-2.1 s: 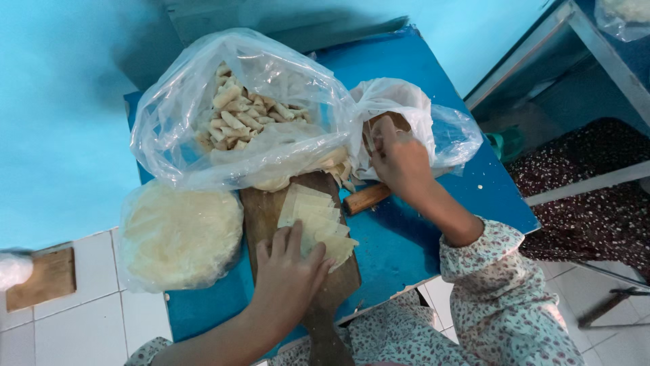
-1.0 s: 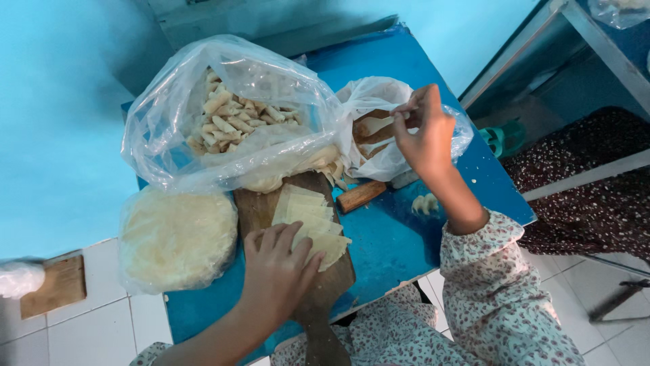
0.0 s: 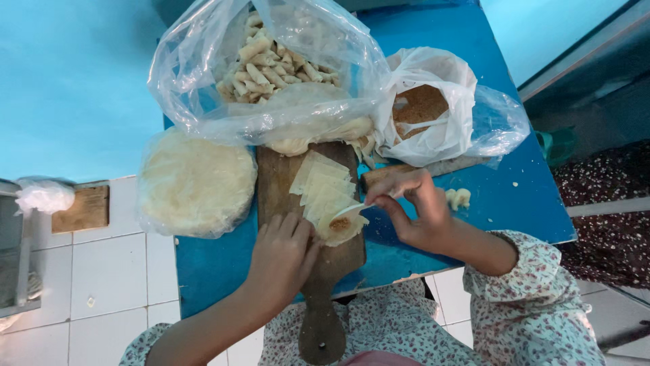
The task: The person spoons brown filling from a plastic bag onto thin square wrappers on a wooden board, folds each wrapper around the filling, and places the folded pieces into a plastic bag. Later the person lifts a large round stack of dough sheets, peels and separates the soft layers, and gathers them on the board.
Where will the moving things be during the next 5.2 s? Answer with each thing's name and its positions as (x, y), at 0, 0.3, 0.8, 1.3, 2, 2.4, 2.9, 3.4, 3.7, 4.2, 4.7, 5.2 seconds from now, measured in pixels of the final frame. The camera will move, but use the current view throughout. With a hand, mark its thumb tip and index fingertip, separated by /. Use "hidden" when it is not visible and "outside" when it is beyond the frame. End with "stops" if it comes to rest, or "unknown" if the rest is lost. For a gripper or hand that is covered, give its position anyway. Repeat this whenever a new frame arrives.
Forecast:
white plastic spoon: (355, 208) (356, 210) (356, 212) (373, 195) (399, 113) stops
left hand: (316, 246)/(308, 240) (317, 247)/(308, 240) (319, 247)/(310, 241) (319, 249)/(309, 242) (322, 248)/(313, 236) (325, 246)/(322, 240) (322, 245)/(323, 227) (322, 245)/(313, 230) (323, 259)/(311, 234) (321, 252)/(314, 231) (325, 251)/(319, 236) (334, 252)/(320, 232)
right hand: (379, 201)/(395, 191) (381, 205)/(397, 197) (384, 207)/(400, 202) (405, 174)/(431, 162) (362, 234)/(374, 192) (356, 229)/(374, 204) (364, 226)/(389, 201) (359, 231)/(385, 202) (361, 237)/(386, 208) (359, 238)/(385, 213) (357, 237)/(386, 214) (358, 241)/(383, 220)

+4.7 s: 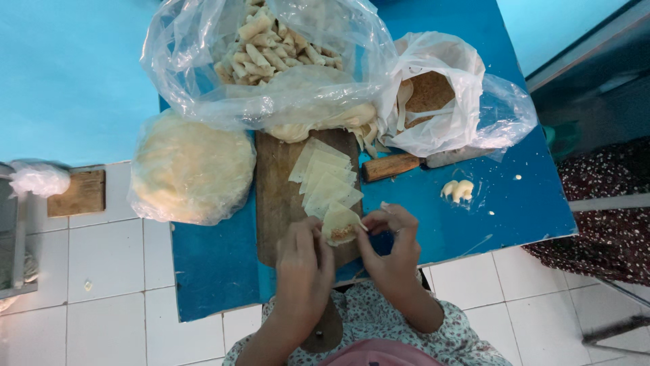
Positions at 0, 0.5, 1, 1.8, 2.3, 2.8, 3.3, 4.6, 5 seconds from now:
thin pastry wrapper: (341, 226) (341, 222) (343, 220) (343, 219) (343, 220) (343, 220) (340, 222) (344, 216) (347, 213)
left hand: (324, 241)/(318, 225) (332, 242)/(318, 221) (336, 243)/(336, 227) (328, 261)/(340, 231) (328, 258)/(338, 228) (324, 231)/(336, 221) (328, 220)/(330, 218) (335, 242)/(339, 219) (329, 229)/(337, 219)
right hand: (355, 227)/(386, 205) (356, 231)/(383, 211) (353, 236)/(377, 219) (357, 244)/(354, 228) (353, 249)/(354, 226) (353, 223)/(354, 191) (354, 236)/(350, 224) (357, 226)/(355, 208) (362, 227)/(356, 214)

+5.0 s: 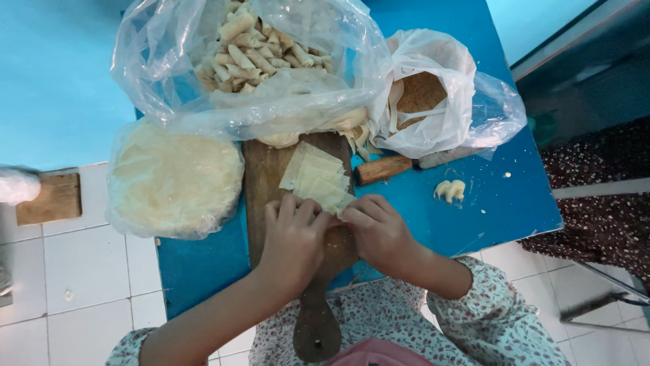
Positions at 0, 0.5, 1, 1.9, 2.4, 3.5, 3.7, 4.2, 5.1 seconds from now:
white plastic spoon: (394, 102) (394, 102) (394, 102) (394, 102) (405, 91) (419, 92) (415, 112) (341, 187) (336, 205)
thin pastry wrapper: (338, 215) (334, 206) (333, 191) hidden hidden hidden hidden hidden hidden
left hand: (321, 231)/(329, 220) (323, 213)/(322, 203) (321, 215)/(318, 181) (279, 80)/(277, 42) (316, 221)/(309, 208) (307, 210)/(296, 202) (310, 224)/(290, 211) (302, 217)/(295, 210) (308, 213)/(303, 202)
right hand: (354, 227)/(348, 215) (354, 236)/(345, 224) (346, 199)/(349, 182) (380, 141)/(392, 105) (412, 106)/(418, 83) (444, 82)/(473, 48) (448, 98)/(478, 62) (362, 179)/(370, 150) (369, 218)/(361, 215)

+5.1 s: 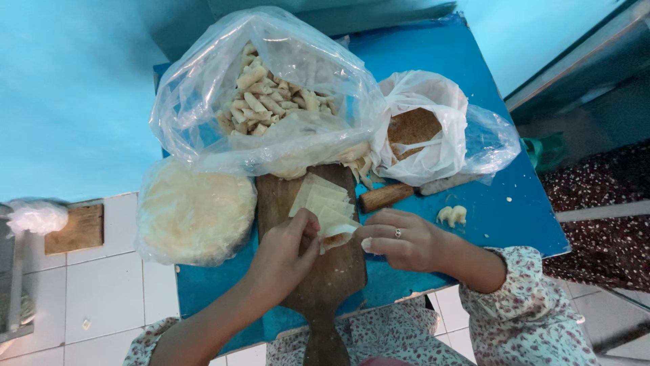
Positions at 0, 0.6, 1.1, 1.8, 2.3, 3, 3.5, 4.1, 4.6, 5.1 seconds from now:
white plastic spoon: (343, 231) (435, 123) (401, 133) stops
left hand: (317, 239)/(312, 229) (324, 241)/(325, 231) (327, 251)/(332, 240) (330, 254)/(334, 243) (328, 258)/(333, 245) (327, 256)/(331, 238) (325, 247)/(336, 229) (330, 241)/(329, 234) (326, 237)/(330, 229) (325, 234)/(329, 228)
right hand: (376, 243)/(368, 240) (449, 140)/(471, 120) (357, 234)/(356, 207) (346, 248)/(347, 237) (350, 247)/(352, 232) (347, 246)/(347, 227) (346, 235)/(349, 217) (345, 239)/(344, 219) (345, 231)/(344, 216) (348, 234)/(342, 216)

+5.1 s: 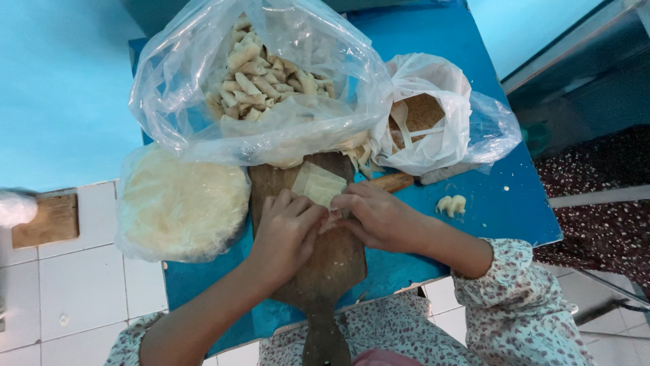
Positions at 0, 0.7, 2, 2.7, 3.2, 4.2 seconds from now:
thin pastry wrapper: (331, 212) (327, 213) (327, 196) (344, 216) (319, 185) (255, 107)
left hand: (319, 225)/(323, 218) (322, 227)/(320, 218) (321, 222)/(312, 174) (333, 230)/(339, 214) (277, 105)/(294, 75) (312, 233)/(291, 225)
right hand: (342, 224)/(337, 206) (335, 225)/(333, 212) (341, 202)/(346, 179) (352, 207)/(342, 171) (387, 135)/(407, 109) (428, 114)/(448, 96)

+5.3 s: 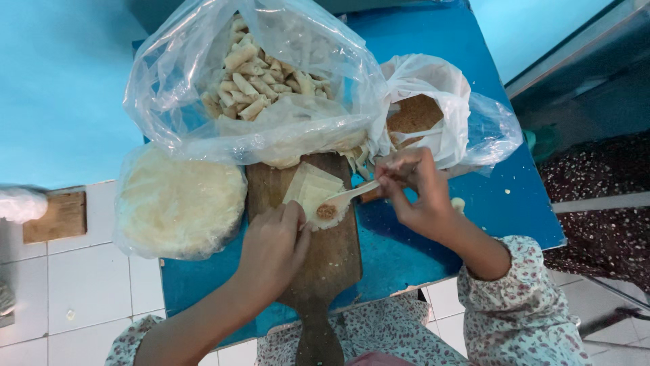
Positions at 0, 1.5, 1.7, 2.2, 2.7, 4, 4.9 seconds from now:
white plastic spoon: (352, 193) (374, 183) (436, 122) (396, 121) stops
left hand: (308, 228)/(298, 223) (310, 225)/(302, 216) (313, 223)/(308, 211) (317, 232)/(322, 220) (321, 243)/(327, 217) (327, 236)/(319, 223) (319, 226)/(312, 211)
right hand: (384, 180)/(396, 165) (421, 171)/(441, 172) (487, 118)/(511, 113) (350, 212)/(344, 181) (344, 213)/(348, 176) (334, 224)/(331, 204) (349, 216)/(335, 197)

